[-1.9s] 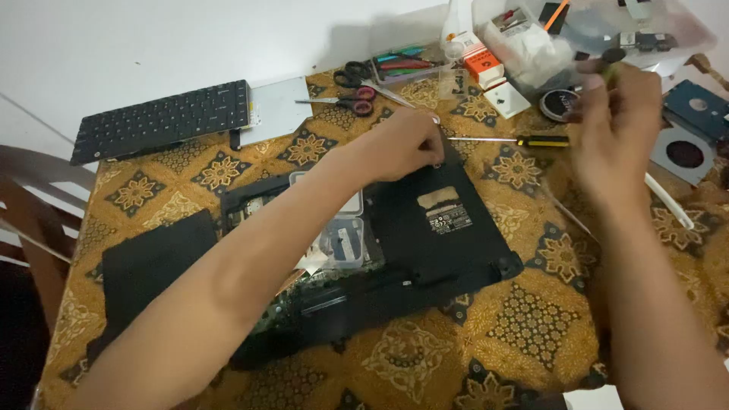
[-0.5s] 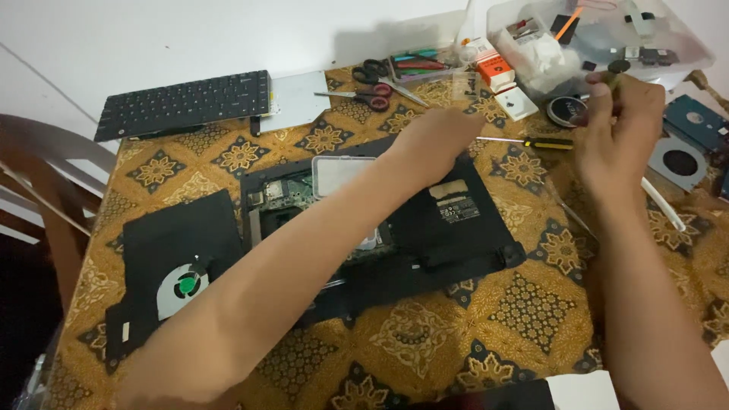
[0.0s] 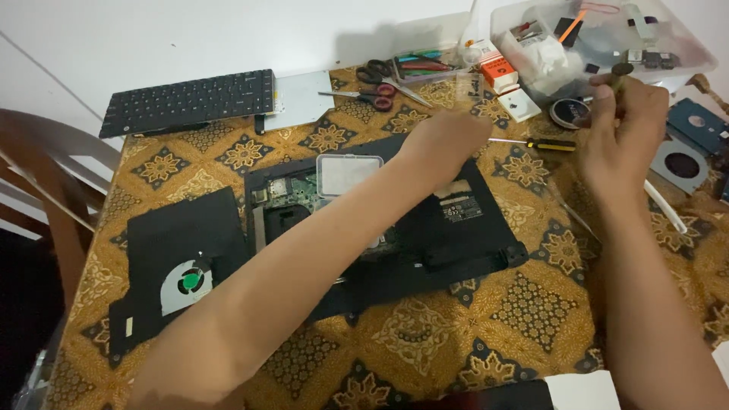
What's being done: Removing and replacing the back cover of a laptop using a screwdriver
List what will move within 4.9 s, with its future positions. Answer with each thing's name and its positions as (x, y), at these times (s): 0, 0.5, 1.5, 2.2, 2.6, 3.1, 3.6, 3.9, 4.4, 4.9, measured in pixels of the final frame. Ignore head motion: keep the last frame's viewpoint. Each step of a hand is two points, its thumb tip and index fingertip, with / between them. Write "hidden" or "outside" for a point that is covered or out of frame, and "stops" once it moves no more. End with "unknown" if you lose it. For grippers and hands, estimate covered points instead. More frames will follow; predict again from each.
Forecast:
green precision screwdriver: (617, 83) (565, 99) (522, 125) (541, 116) (541, 114) (543, 112) (509, 121) (513, 127) (488, 129) (504, 127)
small clear hinged screw box: (347, 186) (347, 186) (347, 186) (347, 186) (347, 186) (347, 186) (347, 186) (347, 186) (347, 186) (303, 165)
left hand: (440, 153)/(468, 141) (464, 190)/(465, 142) (448, 150)/(445, 163) (450, 145)/(444, 149) (435, 145)/(450, 160) (433, 146)/(430, 147) (382, 126)/(404, 128) (314, 160)/(320, 154) (315, 245)/(313, 186) (321, 239)/(313, 191)
right hand: (608, 93)/(591, 91) (554, 100)/(551, 83) (507, 131)/(512, 93) (515, 124)/(527, 88) (517, 122)/(529, 87) (517, 121)/(541, 82) (521, 103)/(546, 86) (515, 110)/(502, 117) (451, 162)/(453, 149) (465, 157)/(467, 146)

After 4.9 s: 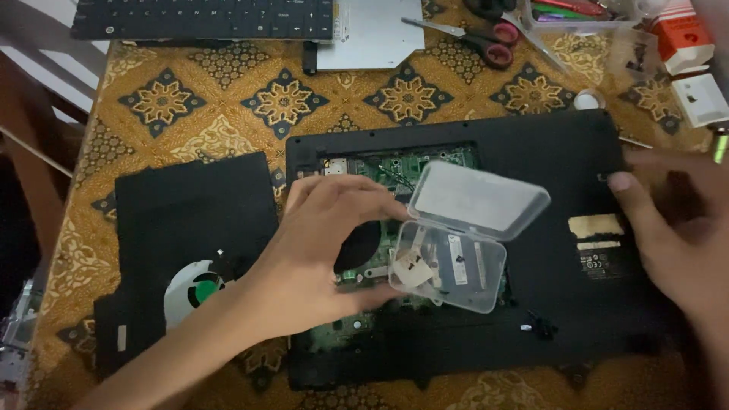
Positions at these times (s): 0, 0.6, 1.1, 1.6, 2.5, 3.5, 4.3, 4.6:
green precision screwdriver: (720, 150) outside outside outside hidden (459, 282) (477, 278) (468, 248)
small clear hinged screw box: (461, 233) (462, 247) (454, 237) (457, 241) (466, 250) (460, 244) (458, 238) (453, 230)
left hand: (409, 291)/(406, 212) (408, 287)/(408, 225) (409, 293)/(414, 215) (412, 296)/(418, 232) (405, 292)/(407, 238) (410, 293)/(406, 233) (405, 305)/(408, 225) (405, 302)/(405, 222)
right hand: (621, 176)/(628, 161) (620, 247)/(630, 214) (689, 210)/(641, 183) outside/(713, 162) (559, 309)/(547, 287) (491, 317)/(453, 301) (474, 308)/(429, 283) (461, 284)/(426, 253)

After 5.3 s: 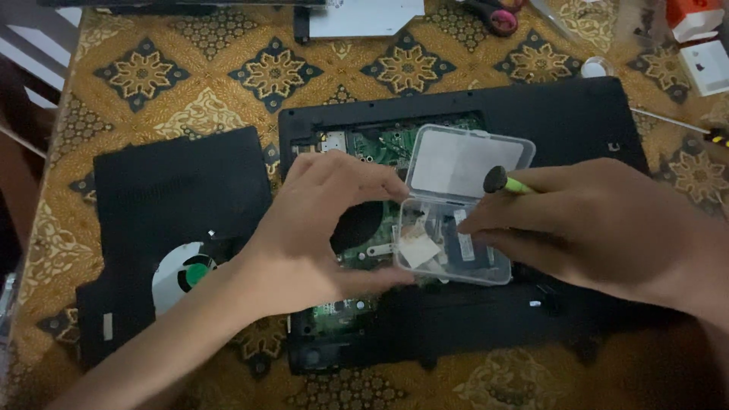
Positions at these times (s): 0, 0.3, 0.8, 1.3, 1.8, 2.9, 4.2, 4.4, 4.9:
green precision screwdriver: (518, 187) (556, 181) (544, 225) (549, 285) (525, 252) (489, 256) outside outside (724, 107)
left hand: (411, 281)/(404, 191) (415, 279)/(408, 191) (413, 291)/(404, 197) (415, 285)/(408, 194) (414, 282)/(408, 194) (414, 289)/(413, 208) (411, 280)/(409, 199) (403, 280)/(405, 196) (403, 280)/(401, 197)
right hand: (501, 248)/(466, 223) (524, 248)/(499, 217) (501, 273)/(483, 231) (543, 397)/(467, 286) (502, 308)/(454, 267) (469, 294)/(431, 282) (629, 114)/(622, 99) (644, 132)/(642, 119) (634, 152)/(624, 130)

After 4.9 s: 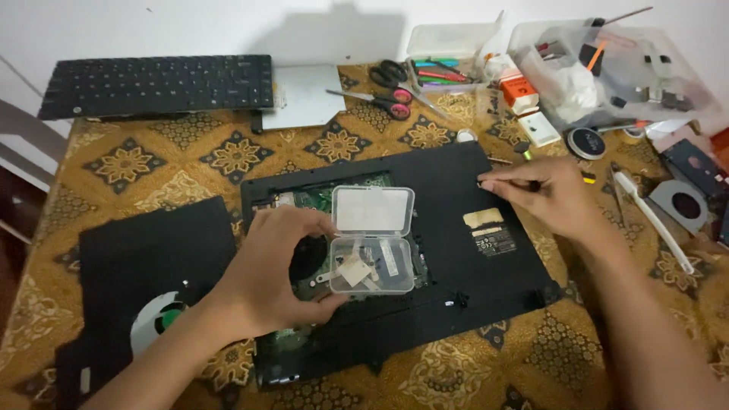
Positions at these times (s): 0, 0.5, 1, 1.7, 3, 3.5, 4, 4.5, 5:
green precision screwdriver: (527, 157) (529, 158) (527, 163) (505, 176) (521, 161) (516, 165) (517, 160) (530, 153) (517, 161)
right hand: (490, 190)/(481, 176) (492, 193)/(482, 177) (494, 196)/(482, 181) (494, 205)/(486, 179) (483, 188)/(479, 181) (485, 194)/(480, 183) (484, 189)/(489, 183) (490, 183)/(490, 180) (486, 191)/(490, 183)

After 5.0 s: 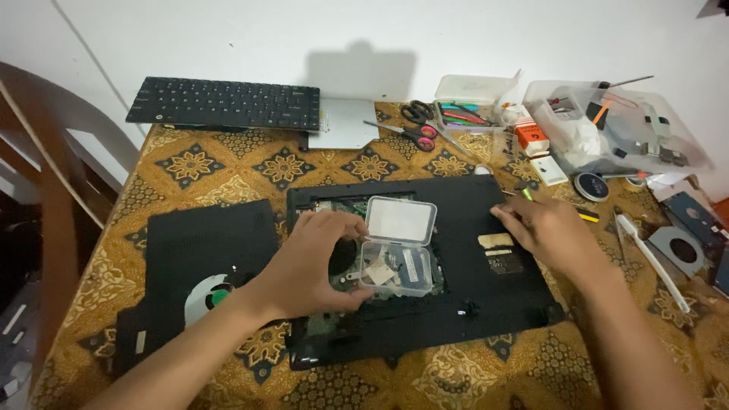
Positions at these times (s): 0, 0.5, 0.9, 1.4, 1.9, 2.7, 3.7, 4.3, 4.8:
green precision screwdriver: (527, 195) (521, 199) (514, 213) (540, 201) (548, 179) (533, 188) (528, 182) stops
right hand: (498, 218)/(502, 212) (500, 220)/(497, 213) (502, 237)/(497, 213) (516, 232)/(502, 203) (547, 172)/(577, 154) (533, 181)/(557, 166) (514, 189)/(541, 160) (515, 202)/(545, 158) (515, 209)/(549, 165)

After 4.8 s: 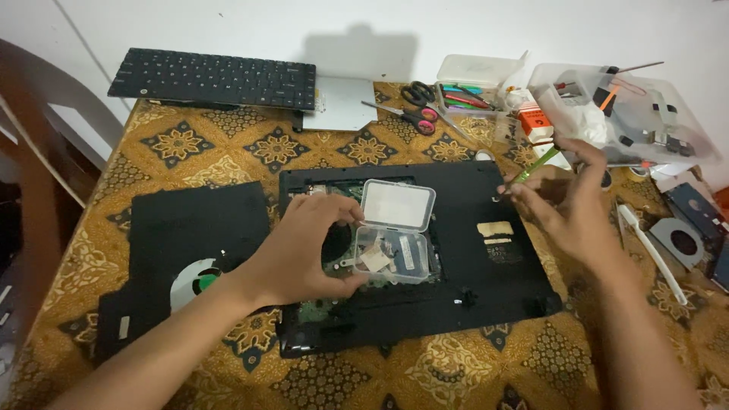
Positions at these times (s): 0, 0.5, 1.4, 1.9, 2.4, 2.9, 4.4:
green precision screwdriver: (531, 169) (532, 168) (536, 167) (562, 155) (506, 170) (539, 155) (528, 168)
right hand: (517, 195)/(555, 149) (515, 190)/(556, 145) (511, 184)/(561, 144) (533, 168)/(587, 128) (499, 199)/(499, 201) (544, 178)/(514, 173) (522, 188)/(549, 147)

